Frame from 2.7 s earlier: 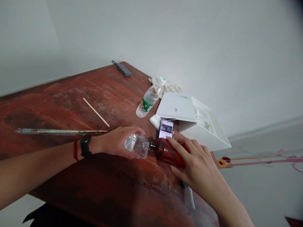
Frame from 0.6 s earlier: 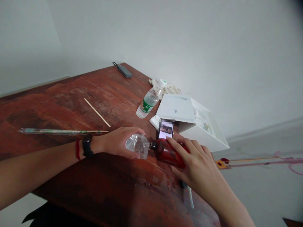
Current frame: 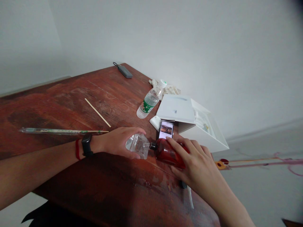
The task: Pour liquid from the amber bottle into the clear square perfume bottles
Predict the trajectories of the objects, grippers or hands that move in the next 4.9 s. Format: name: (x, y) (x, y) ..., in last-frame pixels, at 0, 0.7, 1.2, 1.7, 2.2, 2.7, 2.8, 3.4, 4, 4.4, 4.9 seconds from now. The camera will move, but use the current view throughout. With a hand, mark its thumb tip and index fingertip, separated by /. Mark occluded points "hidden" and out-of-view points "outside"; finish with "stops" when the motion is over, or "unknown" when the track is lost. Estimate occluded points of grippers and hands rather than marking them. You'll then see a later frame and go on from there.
amber bottle: (170, 153) (170, 152) (168, 154) (165, 157) (164, 164) (166, 163) (164, 165) (168, 163) (163, 169) (163, 174) (166, 178)
clear square perfume bottle: (138, 146) (138, 146) (138, 146) (138, 144) (136, 135) (133, 132) stops
clear square perfume bottle: hidden hidden hidden (184, 153) (184, 153) (184, 153) (184, 153) (184, 153) (184, 154) (201, 148) (161, 136)
left hand: (139, 159)/(145, 135) (139, 159)/(145, 137) (139, 159)/(144, 137) (138, 157)/(144, 136) (136, 143)/(138, 126) (133, 142)/(134, 125) (132, 142)/(135, 122) (171, 139)/(181, 133) (177, 160)/(193, 146) (201, 155)/(208, 141) (156, 147)/(172, 124)
right hand: (173, 161)/(167, 140) (174, 160)/(166, 140) (168, 162)/(166, 141) (159, 167)/(167, 144) (154, 174)/(165, 148) (157, 180)/(164, 148) (155, 182)/(163, 151) (159, 180)/(167, 148) (156, 197)/(159, 154) (156, 210)/(159, 160) (163, 211)/(162, 162)

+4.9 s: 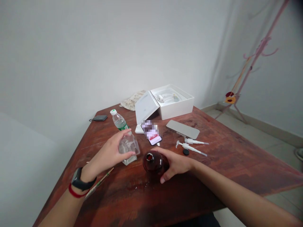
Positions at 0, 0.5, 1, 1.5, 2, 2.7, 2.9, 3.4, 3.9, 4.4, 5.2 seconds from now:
amber bottle: (155, 164) (158, 152) (158, 148) (159, 148) (159, 147) (158, 146) (157, 145) (156, 146) (156, 148) (156, 147) (161, 142)
clear square perfume bottle: (129, 145) (141, 168) (144, 162) (145, 161) (145, 161) (139, 164) (137, 159) (139, 155) (142, 157) stops
left hand: (134, 153)/(132, 131) (146, 177)/(144, 157) (150, 170)/(148, 152) (153, 168)/(147, 151) (151, 164)/(149, 152) (144, 163)/(146, 156) (144, 164)/(146, 160) (145, 165)/(147, 165) (147, 170)/(145, 176) (137, 164)/(140, 175) (146, 166)/(139, 147)
right hand: (164, 186)/(149, 157) (160, 168)/(151, 142) (156, 161)/(154, 142) (156, 157)/(156, 140) (155, 156)/(157, 140) (154, 157)/(156, 140) (153, 156)/(155, 140) (153, 158)/(154, 137) (154, 161)/(153, 138) (154, 160)/(153, 138) (155, 151)/(161, 133)

